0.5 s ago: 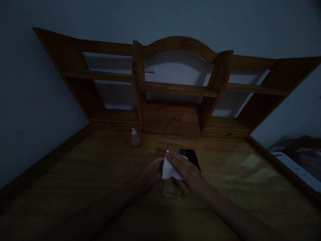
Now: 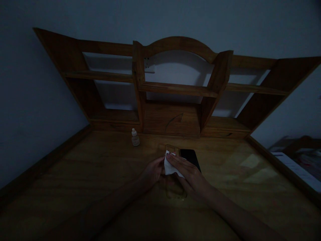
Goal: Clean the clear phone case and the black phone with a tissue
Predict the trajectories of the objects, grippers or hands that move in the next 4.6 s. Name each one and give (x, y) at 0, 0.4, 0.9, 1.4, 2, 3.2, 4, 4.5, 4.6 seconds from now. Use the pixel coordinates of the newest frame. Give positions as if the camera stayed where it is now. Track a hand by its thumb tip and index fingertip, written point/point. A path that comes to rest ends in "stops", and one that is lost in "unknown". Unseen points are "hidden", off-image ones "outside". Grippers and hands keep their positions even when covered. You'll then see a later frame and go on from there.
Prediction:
clear phone case: hidden (173, 174) (173, 175) (173, 175) (173, 175) (168, 165) (171, 163) stops
white tissue: (172, 165) (171, 166) (172, 166) (172, 167) (175, 166) (171, 168) (175, 190) (179, 186) (179, 185)
right hand: (178, 174)/(168, 159) (177, 175)/(168, 160) (177, 175)/(168, 160) (178, 174)/(168, 162) (179, 171)/(170, 162) (173, 178)/(164, 165) (175, 192)/(170, 196) (179, 186)/(178, 194) (179, 185)/(176, 192)

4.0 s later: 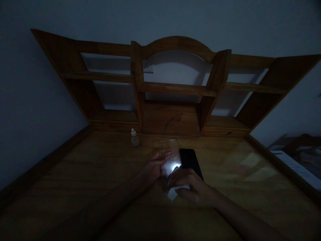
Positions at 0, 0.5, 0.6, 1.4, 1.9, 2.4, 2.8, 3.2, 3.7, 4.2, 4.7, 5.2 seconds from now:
clear phone case: (171, 163) (171, 163) (171, 163) (172, 164) (171, 162) (170, 163) (170, 161) (170, 164) (171, 165) (173, 168) stops
white tissue: (175, 189) (179, 186) (179, 184) (172, 168) (170, 188) (176, 184) (181, 182) (183, 171) (186, 157) (189, 155) (186, 149) (183, 149)
left hand: (168, 160)/(171, 151) (168, 160)/(172, 151) (168, 160)/(173, 151) (165, 154)/(173, 152) (164, 152)/(171, 151) (164, 153)/(171, 150) (163, 153)/(171, 150) (164, 153)/(173, 151) (170, 166)/(173, 151) (173, 168)/(176, 153) (173, 169)/(176, 155) (173, 169)/(175, 156)
right hand: (175, 191)/(170, 196) (179, 185)/(178, 194) (179, 185)/(176, 191) (176, 179)/(166, 169) (173, 194)/(165, 198) unknown

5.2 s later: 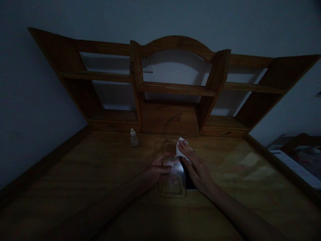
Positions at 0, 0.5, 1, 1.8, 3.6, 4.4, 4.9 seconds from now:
clear phone case: (174, 169) (173, 171) (177, 187) (175, 183) (166, 167) (165, 167) hidden
white tissue: (182, 149) (182, 151) (184, 156) (177, 156) (168, 171) (171, 171) (166, 177)
left hand: (173, 169)/(174, 156) (173, 170)/(173, 150) (175, 182)/(181, 160) (174, 170)/(177, 154) (160, 147)/(165, 142) (155, 146)/(176, 151) unknown
right hand: (184, 160)/(179, 146) (185, 160)/(179, 147) (187, 158)/(181, 152) (178, 164)/(172, 150) (170, 184)/(159, 170) (176, 180)/(166, 167) (173, 191)/(157, 176)

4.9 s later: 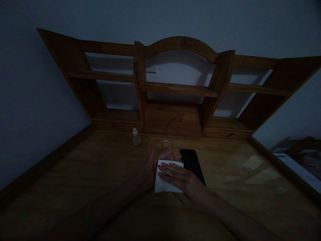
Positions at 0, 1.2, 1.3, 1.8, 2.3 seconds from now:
clear phone case: hidden (162, 162) (161, 161) (162, 167) (163, 174)
white tissue: (168, 177) (176, 177) (175, 175) (169, 173) (173, 162)
right hand: (174, 191)/(159, 176) (185, 189)/(176, 193) (185, 187)/(175, 192) (177, 178)/(166, 173) (179, 167)/(171, 157)

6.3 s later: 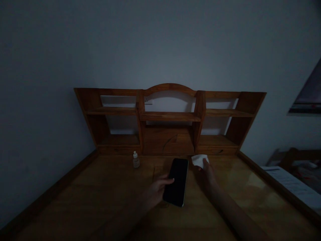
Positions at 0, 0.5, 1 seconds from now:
white tissue: (200, 161) (186, 165) (168, 170)
black phone: (177, 182) (171, 179) hidden
left hand: (174, 181)/(179, 174) (165, 173)/(175, 177) unknown

